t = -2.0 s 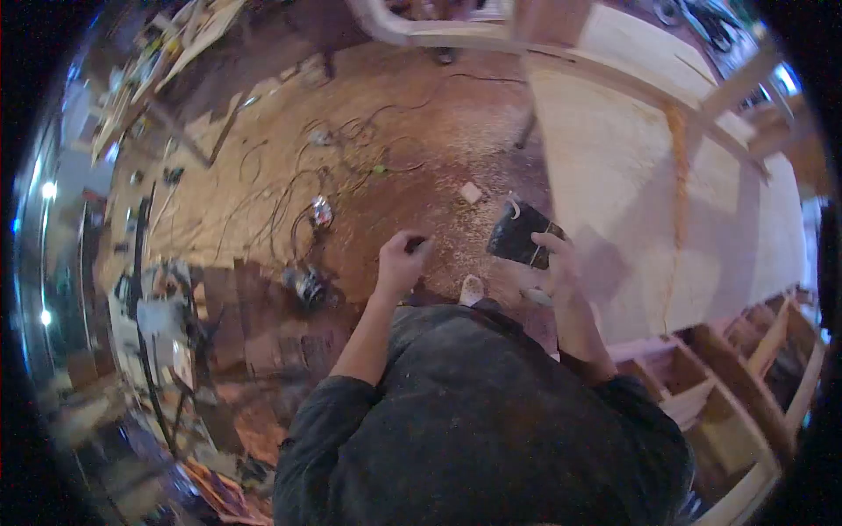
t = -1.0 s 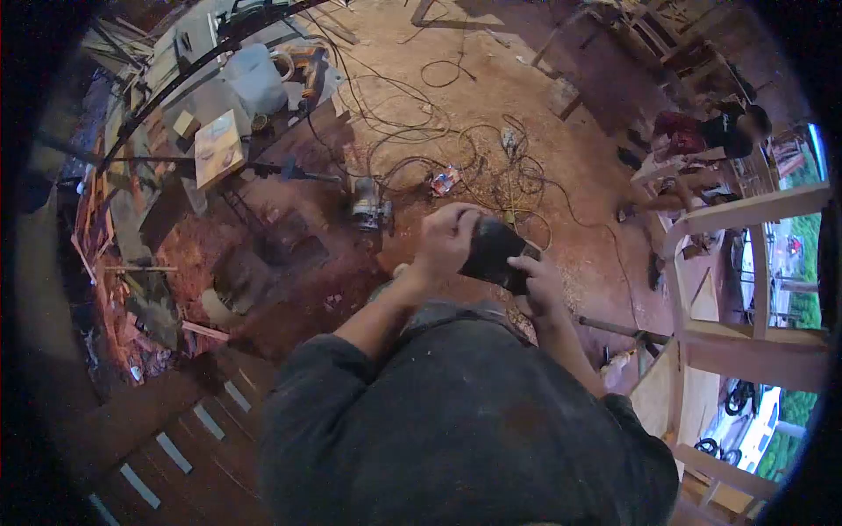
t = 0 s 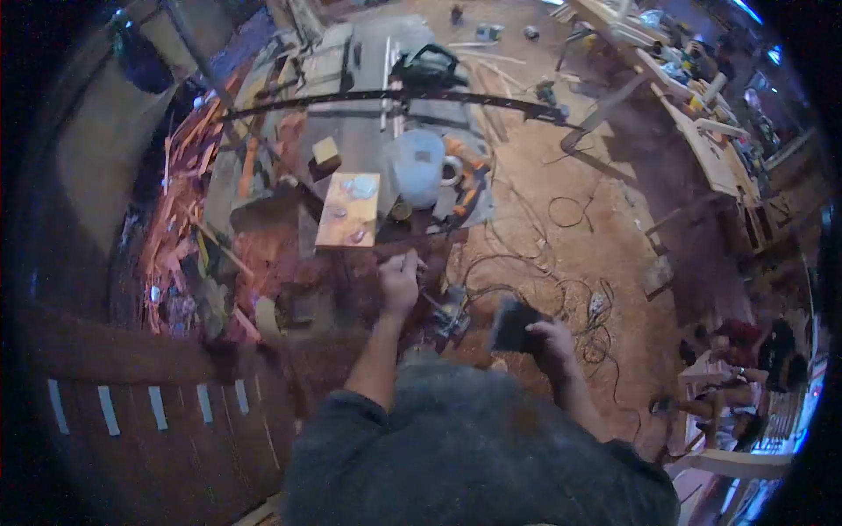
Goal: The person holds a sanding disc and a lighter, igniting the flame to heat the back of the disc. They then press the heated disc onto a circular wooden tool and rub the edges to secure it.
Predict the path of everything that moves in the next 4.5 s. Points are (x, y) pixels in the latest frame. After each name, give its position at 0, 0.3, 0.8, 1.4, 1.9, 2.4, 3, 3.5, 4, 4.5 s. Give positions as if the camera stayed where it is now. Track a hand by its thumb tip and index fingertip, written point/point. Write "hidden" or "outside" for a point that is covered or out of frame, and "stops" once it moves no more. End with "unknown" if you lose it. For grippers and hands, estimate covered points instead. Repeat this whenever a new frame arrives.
black rectangular pouch: (517, 326) (482, 304) (463, 320) (462, 325) (459, 329) (430, 329) (430, 329) (414, 337) (431, 296) (413, 281)
small wooden board with putty blobs: (350, 209) (350, 209) (350, 209) (354, 211) (354, 212) (364, 174) stops
left hand: (416, 251)/(423, 260) (338, 241)/(338, 241) (331, 197)/(327, 197) (338, 211)/(323, 214) (328, 207)/(327, 226) (346, 181)/(348, 194) (341, 179)/(327, 185) (339, 227)/(335, 231) (426, 267)/(428, 267) (411, 267)/(410, 262)
right hand: (532, 322)/(528, 311) (495, 299)/(489, 292) (476, 319)/(475, 312) (475, 324)/(477, 317) (470, 313)/(467, 314) (433, 319)/(439, 319) (435, 318)/(438, 322) (420, 324)/(419, 328) (438, 282)/(441, 285) (438, 272)/(435, 279)

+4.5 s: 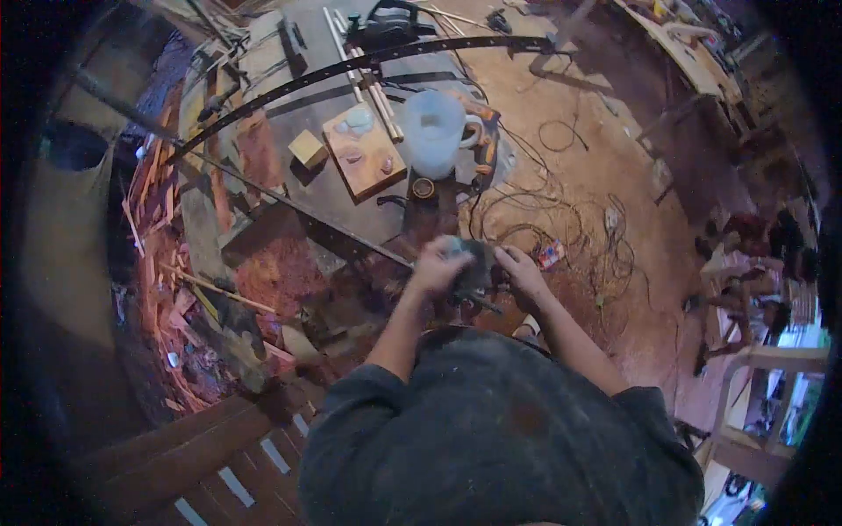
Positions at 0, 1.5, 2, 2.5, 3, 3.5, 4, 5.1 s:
left hand: (470, 252)/(464, 246) (432, 195)/(429, 185) (451, 198)/(440, 187) (492, 214)/(482, 201) (453, 257)/(442, 249) (472, 345)/(461, 340) (526, 314)/(511, 311) (563, 143)/(557, 151)
right hand: (498, 247)/(492, 254) (569, 381)/(569, 382) (556, 389)/(554, 391) (560, 392)/(563, 392) (567, 402)/(569, 399) (596, 401)/(594, 401) (612, 357)/(609, 355) (657, 185)/(656, 188)

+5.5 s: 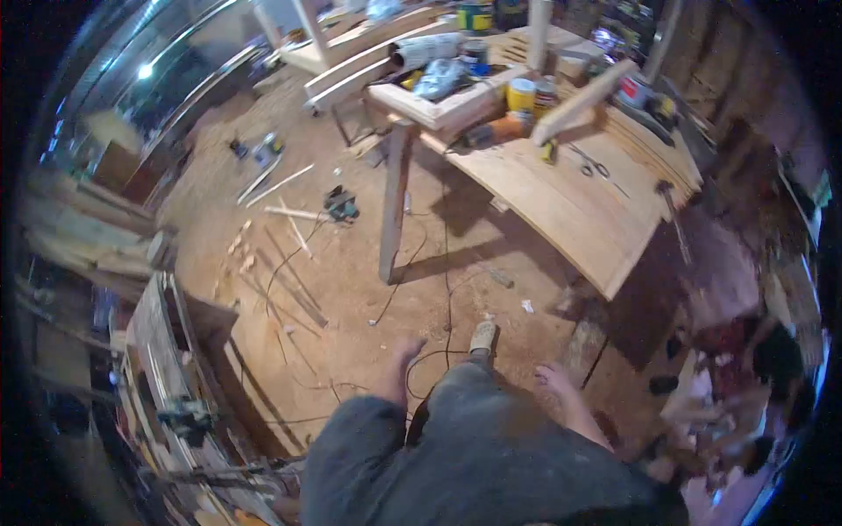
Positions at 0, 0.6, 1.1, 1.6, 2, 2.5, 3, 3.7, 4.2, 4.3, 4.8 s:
round sanding disc with printed white back: hidden hidden (704, 116) (696, 102) (689, 91) (665, 159) (642, 179) (533, 244) (523, 223) (511, 212) (438, 219)
circular wooden tool with reddish-brown face: hidden hidden (706, 133) (706, 133) (706, 133) (706, 133) (706, 133) (706, 130) (601, 192) (576, 204) (474, 232)
left hand: (422, 341)/(416, 340) (490, 320)/(485, 316) (500, 322)/(495, 326) (497, 359)/(496, 365) (558, 176)/(553, 180) (651, 134)/(666, 148) (639, 146)/(663, 166) (534, 222)/(551, 205) (503, 216)/(533, 195) (484, 205)/(520, 179) (396, 236)/(435, 191)
right hand: (539, 363)/(537, 360) (699, 286)/(698, 285) (716, 108)/(727, 113) (687, 108)/(696, 114) (686, 94)/(695, 76) (680, 153)/(677, 117) (692, 130)/(696, 118) (698, 128)/(713, 119) (597, 205)/(604, 157) (574, 219)/(581, 164) (462, 253)/(479, 182)

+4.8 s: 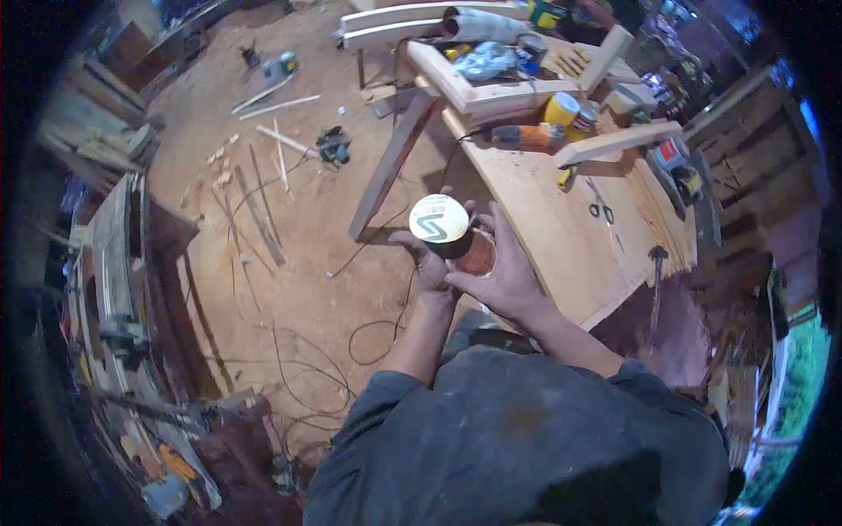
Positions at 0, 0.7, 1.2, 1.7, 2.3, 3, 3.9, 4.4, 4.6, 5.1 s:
round sanding disc with printed white back: (438, 218) (345, 133) (393, 89) (458, 72) (451, 86) (439, 74) (337, 69) (334, 70) (353, 65) (399, 52)
circular wooden tool with reddish-brown face: (474, 254) (371, 139) (410, 90) (453, 77) (431, 101) (418, 95) (338, 80) (336, 82) (354, 78) (394, 70)
left hand: (391, 231)/(447, 192) (314, 113)/(363, 103) (368, 60)/(404, 67) (430, 39)/(473, 54) (431, 55)/(464, 78) (418, 55)/(447, 76) (320, 49)/(349, 48) (321, 53)/(349, 55) (342, 48)/(371, 51) (419, 41)/(444, 56)
right hand: (455, 275)/(499, 203) (381, 127)/(400, 89) (408, 95)/(446, 70) (444, 69)/(496, 62) (434, 67)/(464, 44) (429, 60)/(442, 25) (339, 151)/(338, 154) (339, 151)/(338, 157) (350, 147)/(349, 149) (423, 227)/(429, 229)

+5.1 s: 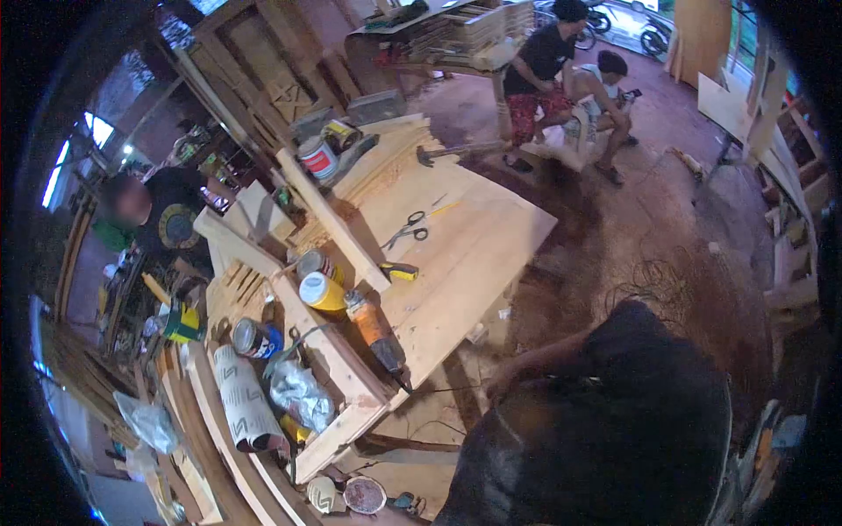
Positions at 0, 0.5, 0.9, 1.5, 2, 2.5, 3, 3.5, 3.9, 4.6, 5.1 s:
round sanding disc with printed white back: (322, 494) (282, 407) (282, 380) (295, 377) (291, 381) (289, 387) (369, 288) (387, 280) (402, 289) (409, 301) (401, 294)
circular wooden tool with reddish-brown face: (364, 496) (325, 418) (321, 395) (334, 393) (331, 396) (330, 401) (403, 324) (406, 318) (412, 329) stops
left hand: (310, 480)/(315, 446) (277, 418)/(289, 384) (272, 401)/(284, 368) (285, 394)/(298, 365) (280, 405)/(289, 370) (279, 413)/(289, 365) (343, 303)/(373, 281) (357, 284)/(390, 265) (370, 289)/(409, 281) (389, 295)/(419, 287) (374, 289)/(409, 282)
right hand: (494, 399)/(489, 393) (579, 372)/(569, 385) (585, 365)/(570, 376) (599, 379)/(550, 378) outside (402, 466)/(398, 455) (432, 365)/(439, 314) (429, 321)/(431, 286) (410, 288)/(399, 264) (409, 288)/(404, 272) (416, 254)/(410, 262)

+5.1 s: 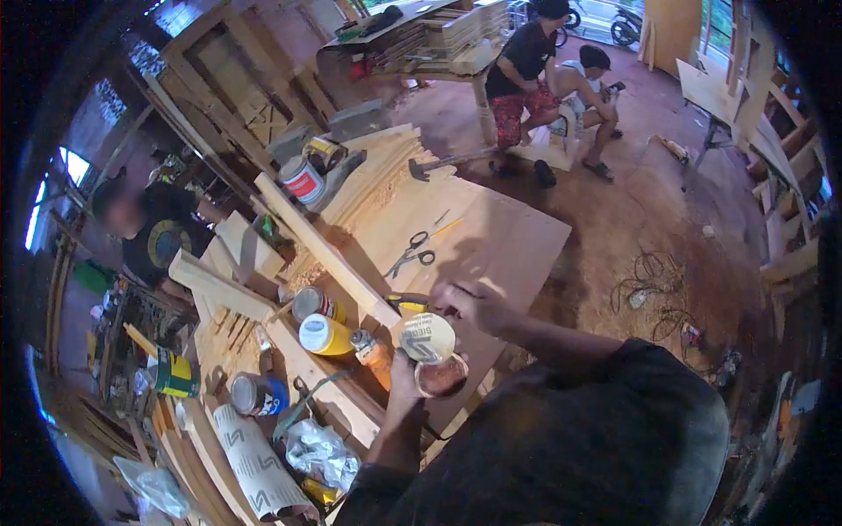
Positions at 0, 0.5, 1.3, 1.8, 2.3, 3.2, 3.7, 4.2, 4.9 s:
round sanding disc with printed white back: (428, 338) (382, 322) (392, 320) (442, 335) (452, 338) (401, 327) (385, 324) (392, 318) (373, 320)
circular wooden tool with reddish-brown face: (442, 376) (416, 352) (421, 350) (443, 375) (447, 379) (424, 362) (406, 357) (408, 350) (395, 350)
red lighter: hidden hidden hidden hidden hidden hidden hidden (228, 265) (253, 247)
left hand: (393, 334)/(432, 321) (354, 337)/(385, 309) (359, 337)/(394, 307) (419, 332)/(443, 321) (430, 338)/(452, 328) (369, 331)/(405, 309) (359, 324)/(383, 306) (372, 316)/(390, 309) (352, 323)/(371, 310)
right hand: (444, 291)/(435, 300) (444, 328)/(427, 353) (448, 336)/(440, 344) (454, 360)/(444, 290) (453, 373)/(436, 301) (482, 276)/(474, 261) (346, 236)/(346, 243) (255, 245)/(265, 242) (259, 238)/(261, 231)

